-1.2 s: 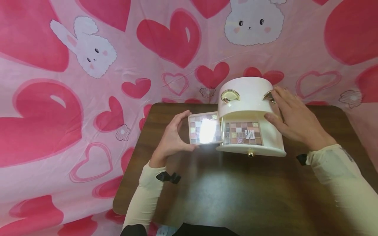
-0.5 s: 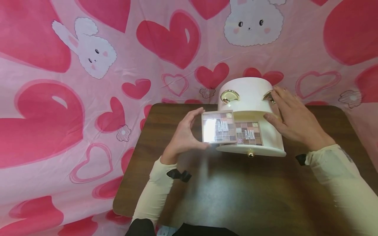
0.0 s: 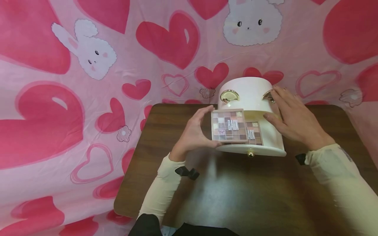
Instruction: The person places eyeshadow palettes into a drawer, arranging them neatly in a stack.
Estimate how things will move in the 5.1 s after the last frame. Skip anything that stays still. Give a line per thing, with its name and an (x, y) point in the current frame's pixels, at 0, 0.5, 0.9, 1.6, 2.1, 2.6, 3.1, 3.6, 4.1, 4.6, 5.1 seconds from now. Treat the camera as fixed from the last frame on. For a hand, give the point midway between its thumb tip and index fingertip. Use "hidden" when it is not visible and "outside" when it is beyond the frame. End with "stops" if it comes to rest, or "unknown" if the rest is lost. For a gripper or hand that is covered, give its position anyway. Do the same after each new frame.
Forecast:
square eyeshadow palette: (229, 126) (237, 126) (240, 125) (250, 127) (251, 129) (250, 130) (247, 133) (246, 132) (246, 132) (246, 132) (246, 122)
white drawer with gold knob: (251, 141) (251, 141) (251, 141) (251, 141) (251, 141) (251, 141) (251, 141) (251, 141) (251, 141) (251, 141) (251, 130)
left hand: (219, 125) (226, 125) (230, 123) (241, 124) (247, 125) (244, 127) (249, 130) (260, 155) (261, 165) (259, 164) (259, 149)

